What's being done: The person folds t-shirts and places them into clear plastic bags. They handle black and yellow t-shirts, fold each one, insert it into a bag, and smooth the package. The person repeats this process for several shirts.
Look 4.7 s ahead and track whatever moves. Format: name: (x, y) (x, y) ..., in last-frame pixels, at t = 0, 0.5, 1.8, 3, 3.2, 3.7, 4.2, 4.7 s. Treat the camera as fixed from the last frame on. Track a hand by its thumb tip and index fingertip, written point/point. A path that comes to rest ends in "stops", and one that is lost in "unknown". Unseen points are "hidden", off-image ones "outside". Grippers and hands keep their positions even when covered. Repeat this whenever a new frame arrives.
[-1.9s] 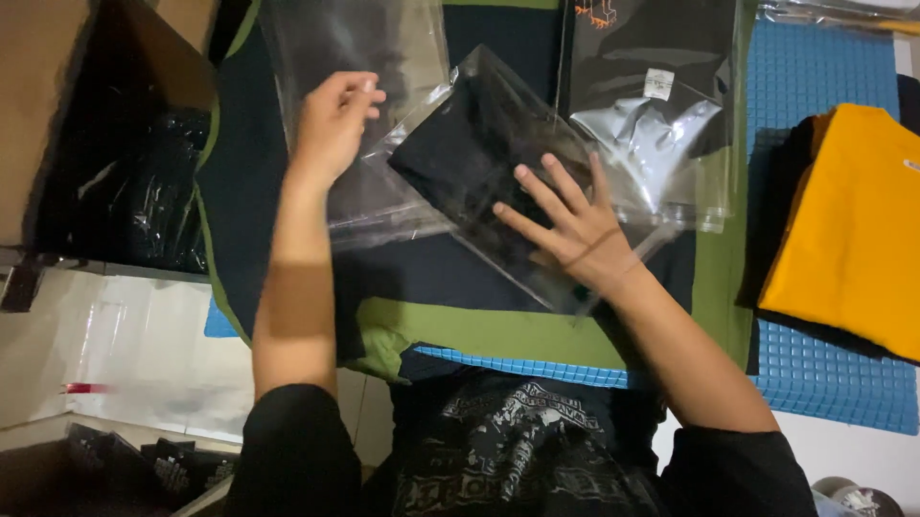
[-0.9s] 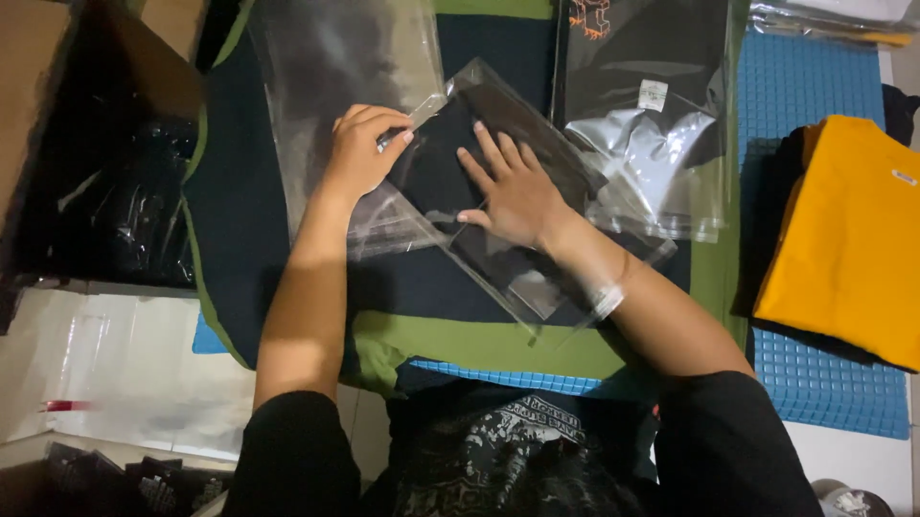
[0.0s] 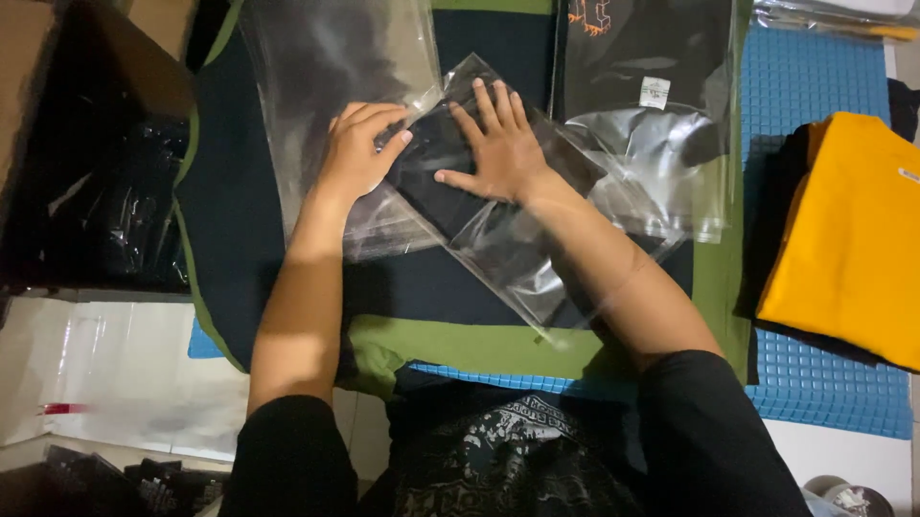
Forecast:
black folded t-shirt: (489, 175) (481, 176) (486, 175) (459, 157) (461, 156) (454, 151) (446, 149) (441, 161)
clear plastic bag: (520, 198) (516, 205) (508, 208) (475, 190) (475, 191) (475, 192) (464, 188) (446, 205)
left hand: (406, 133)/(412, 113) (393, 135)/(409, 113) (419, 152)/(426, 119) (445, 175)/(441, 119) (446, 178)/(443, 119) (389, 125)/(372, 104) (378, 156)/(361, 157) (378, 168)/(350, 136)
right hand: (436, 176)/(453, 102) (438, 221)/(426, 139) (493, 302)/(477, 235) (484, 268)/(498, 194) (484, 269)/(499, 197) (553, 411)/(496, 377) (549, 209)/(559, 183) (521, 227)/(544, 221)

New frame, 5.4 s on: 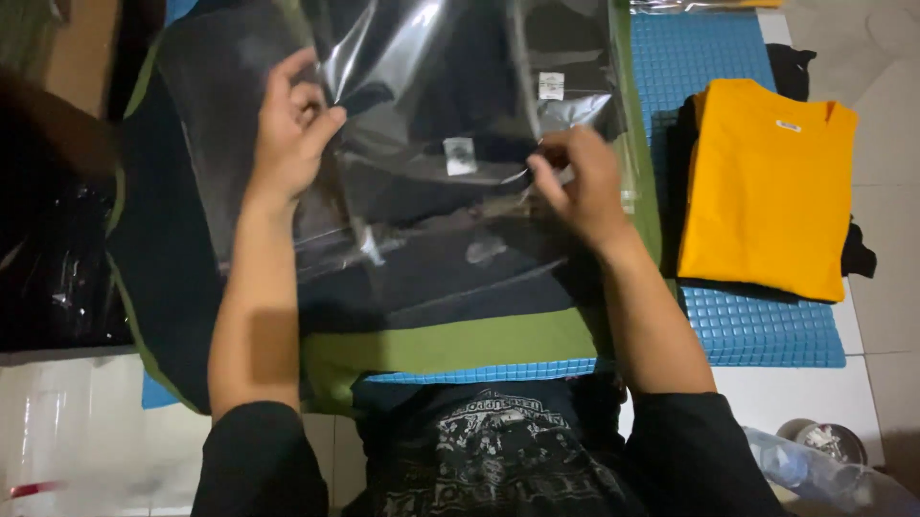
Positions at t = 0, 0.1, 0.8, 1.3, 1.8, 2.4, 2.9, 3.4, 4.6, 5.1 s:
black folded t-shirt: (431, 93) (469, 74) (554, 49) (551, 55) (547, 52) stops
clear plastic bag: (443, 144) (477, 118) (552, 96) (551, 101) (545, 94) stops
yellow folded t-shirt: (769, 190) (769, 190) (769, 190) (769, 190) (769, 190) (769, 190) (769, 190) (769, 190) (759, 187) (712, 238)
left hand: (340, 109)/(311, 55) (375, 84)/(349, 24) (487, 86)/(463, 55) (487, 90)/(461, 53) (479, 83)/(454, 49) (478, 90)/(455, 47) (480, 80)/(454, 48) (524, 80)/(490, 17) (644, 272)/(661, 251) (673, 222)/(652, 209)
right hand: (532, 157)/(542, 152) (572, 129)/(581, 126) (632, 96)/(632, 89) (630, 97)/(626, 79) (631, 83)/(627, 67) (624, 96)/(625, 75) (625, 97)/(623, 77) (741, 103)/(798, 57) (776, 258)/(788, 225) (774, 273)/(799, 269)

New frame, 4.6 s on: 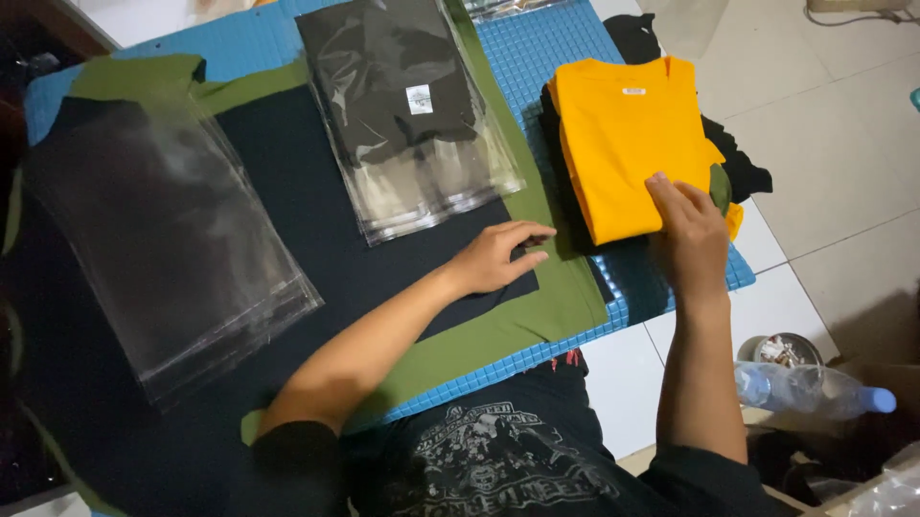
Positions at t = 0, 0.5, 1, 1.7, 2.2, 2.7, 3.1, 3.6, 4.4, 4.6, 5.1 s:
yellow folded t-shirt: (632, 148) (612, 204) (612, 216) (379, 267) (371, 266) (363, 276) (329, 280) (330, 276) (309, 257) stops
left hand: (544, 257)/(554, 233) (550, 205)/(539, 197) (534, 221)/(545, 190) (312, 230)/(312, 211) (293, 311)/(283, 322) (271, 307)/(262, 299) (260, 222)/(263, 208) (263, 315)/(251, 339) (336, 331)/(351, 315) (299, 348)/(325, 327) (211, 356)/(200, 345)
right hand: (653, 209)/(647, 179) (647, 225)/(667, 215) (669, 228)/(663, 207) (410, 356)/(399, 338) (433, 247)/(453, 231) (408, 295)/(410, 285) (369, 371)/(386, 374) (399, 273)/(421, 248) (337, 371)/(338, 295) (353, 335)/(354, 293) (370, 332)/(360, 301)

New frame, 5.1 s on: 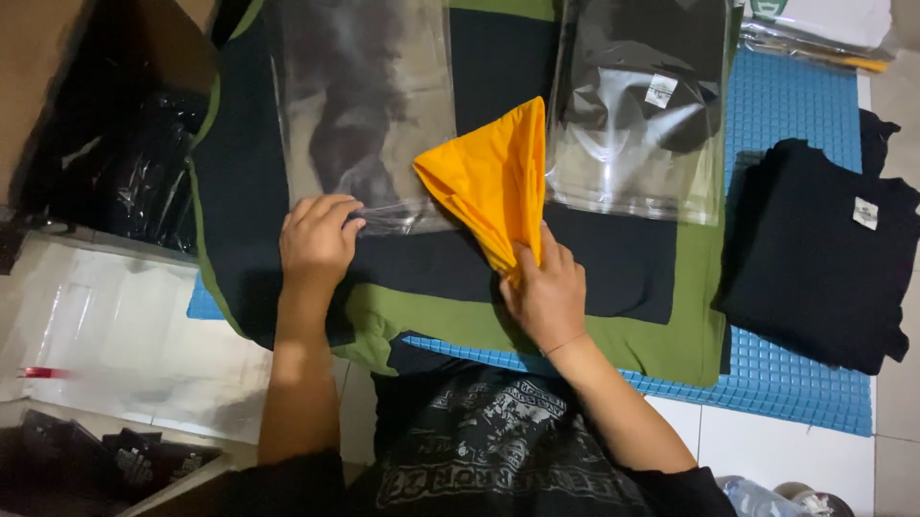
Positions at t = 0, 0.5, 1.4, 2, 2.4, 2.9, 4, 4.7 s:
yellow folded t-shirt: (496, 181) (522, 188) (570, 185) (490, 286) (492, 292) (490, 260) (492, 175) (463, 208)
clear plastic bag: (367, 108) (369, 113) (369, 112) (385, 113) (394, 123) (402, 123) (424, 118) (410, 165)
left hand: (361, 220)/(358, 206) (336, 210)/(335, 207) (375, 201)/(340, 144) (412, 208)/(417, 202) (399, 206)/(403, 207) (413, 209)/(418, 212) (533, 304)/(531, 283) (419, 220)/(447, 193)
right hand: (509, 277)/(520, 246) (542, 256)/(547, 238) (572, 261)/(579, 250) (572, 339)/(563, 324) (583, 343)/(570, 324) (574, 316)/(561, 296) (532, 265)/(532, 248) (517, 290)/(515, 280)

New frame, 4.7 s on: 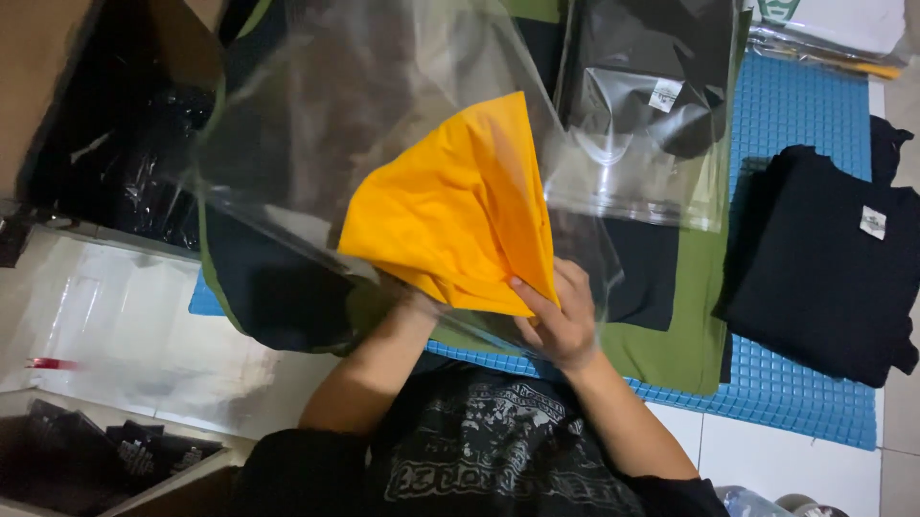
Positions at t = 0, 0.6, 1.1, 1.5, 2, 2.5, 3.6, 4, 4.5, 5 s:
yellow folded t-shirt: (460, 208) (464, 150) (441, 94) (432, 96) (441, 117) (434, 130) (448, 136) (434, 134) (426, 136) (429, 142)
clear plastic bag: (410, 165) (477, 215) (479, 147) (465, 139) (468, 137) (462, 156) (471, 167) (455, 159) (441, 163) (443, 169)
left hand: (418, 219)/(447, 193) (473, 246)/(499, 238) (331, 249)/(332, 202) (275, 64)/(210, 44) (343, 90)/(350, 80) (372, 108)/(375, 80) (360, 113)/(339, 89) (334, 89)/(327, 90) (353, 144)/(326, 171) (389, 193)/(379, 187)
right hand: (512, 292)/(510, 282) (502, 256)/(506, 233) (478, 149)/(478, 110) (470, 167)/(476, 149) (462, 180)/(438, 157) (406, 189)/(397, 135) (459, 241)/(479, 157) (445, 285)/(445, 213) (525, 164)/(527, 145) (494, 167)/(513, 157)

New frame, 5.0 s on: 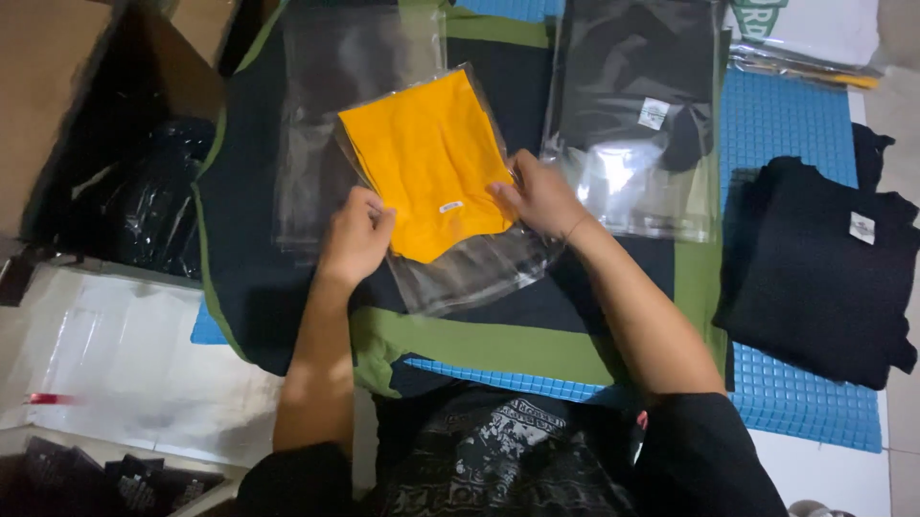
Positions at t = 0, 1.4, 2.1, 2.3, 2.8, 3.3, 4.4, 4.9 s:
yellow folded t-shirt: (428, 165) (659, 79) (655, 79) (654, 78) (647, 73) (648, 76) (661, 69) (661, 69)
clear plastic bag: (443, 191) (648, 127) (645, 126) (646, 122) (641, 119) (641, 123) (655, 117) (655, 117)
black folded t-shirt: (815, 270) (815, 270) (815, 270) (815, 270) (815, 270) (815, 270) (796, 264) (793, 283)
left hand: (391, 215)/(380, 211) (580, 96)/(552, 82) (588, 127)/(579, 77) (585, 114)/(571, 77) (582, 98)/(556, 75) (573, 98)/(547, 70) (705, 305)/(720, 296) (793, 292)/(743, 265)
right hand: (492, 186)/(510, 176) (750, 108)/(723, 124) (718, 122)/(717, 104) (716, 119)/(716, 100) (721, 106)/(700, 117) (747, 109)/(753, 102) (789, 344)/(841, 288) (803, 370)/(830, 316)

